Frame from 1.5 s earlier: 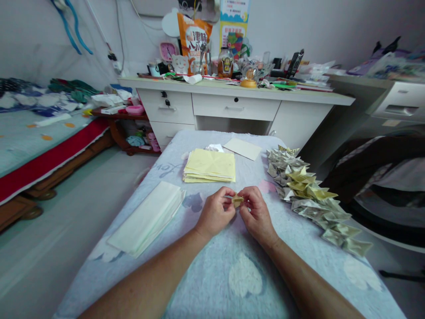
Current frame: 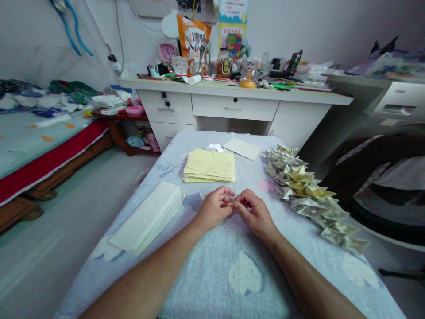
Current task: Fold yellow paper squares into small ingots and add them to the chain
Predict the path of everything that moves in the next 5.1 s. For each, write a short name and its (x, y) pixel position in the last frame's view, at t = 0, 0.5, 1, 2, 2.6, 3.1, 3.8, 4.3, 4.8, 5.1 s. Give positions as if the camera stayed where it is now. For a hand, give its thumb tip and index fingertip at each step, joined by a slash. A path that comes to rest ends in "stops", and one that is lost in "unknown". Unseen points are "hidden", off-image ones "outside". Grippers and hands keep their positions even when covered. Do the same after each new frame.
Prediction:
small folded yellow paper: (232, 202) (232, 201) (234, 211) (234, 211) stops
left hand: (240, 207)/(234, 197) (239, 205)/(232, 197) (232, 208)/(233, 210) (232, 211)/(233, 214) (232, 210)/(231, 215) (231, 209)/(230, 212) (220, 210)/(227, 208) (227, 209)/(228, 211) stops
right hand: (234, 203)/(234, 206) (235, 202)/(236, 200) (237, 207)/(236, 208) (234, 214)/(232, 211) (234, 212)/(230, 212) (234, 211)/(231, 210) stops

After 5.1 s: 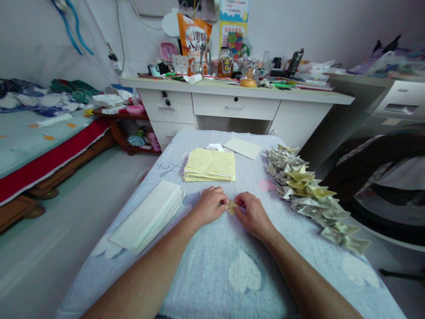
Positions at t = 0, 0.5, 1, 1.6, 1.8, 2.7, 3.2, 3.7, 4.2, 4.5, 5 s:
right hand: (236, 208)/(235, 206) (237, 207)/(237, 209) (236, 204)/(237, 209) (234, 204)/(237, 207) (234, 204)/(237, 207) (238, 204)/(240, 196) (234, 203)/(239, 196) (238, 204)/(239, 196) (232, 204)/(239, 195) (234, 205)/(238, 199) (235, 208)/(236, 204)

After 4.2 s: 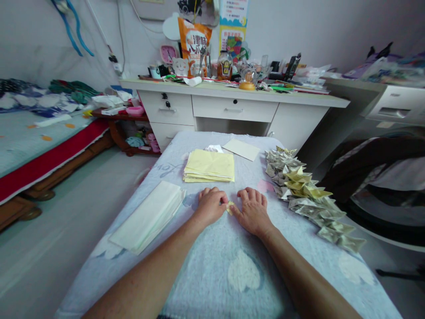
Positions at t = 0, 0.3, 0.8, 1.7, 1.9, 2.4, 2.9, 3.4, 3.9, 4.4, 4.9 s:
small folded yellow paper: (230, 207) (230, 207) (231, 207) (234, 204) (235, 204) (235, 202) (234, 206) (232, 204) (233, 207) (237, 203) (236, 203)
left hand: (227, 205)/(226, 205) (226, 205)/(226, 203) (228, 208)/(231, 204) (233, 205)/(234, 205) (233, 204)/(234, 206) (232, 201)/(232, 204) (235, 205)/(234, 205) (232, 199)/(235, 197) (235, 204)/(232, 203) (233, 204)/(233, 203) (230, 203)/(234, 204)
right hand: (231, 205)/(238, 196) (233, 205)/(237, 199) (234, 209)/(235, 204) (236, 204)/(237, 205) (235, 203)/(237, 205) (233, 204)/(235, 206) (230, 208)/(234, 214) (235, 203)/(233, 211) (236, 202)/(238, 212) (236, 205)/(238, 207) (239, 207)/(237, 201)

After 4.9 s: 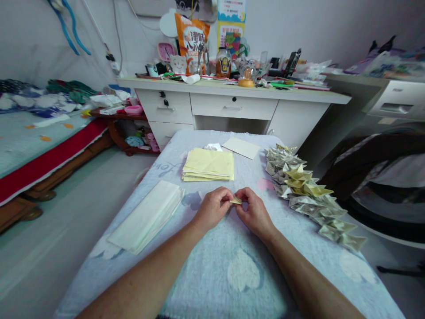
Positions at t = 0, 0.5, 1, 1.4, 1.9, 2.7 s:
small folded yellow paper: (236, 201) (233, 205) (233, 209) (234, 210) (234, 207) (232, 207)
left hand: (230, 202)/(233, 203) (225, 205)/(233, 207) (231, 211)/(231, 211) (233, 212)/(231, 215) (231, 211)/(231, 213) (229, 207)/(227, 211)
right hand: (239, 205)/(237, 200) (243, 208)/(236, 207) (242, 211)/(236, 210) (240, 212)/(235, 213) (238, 208)/(237, 211) (236, 204)/(236, 209)

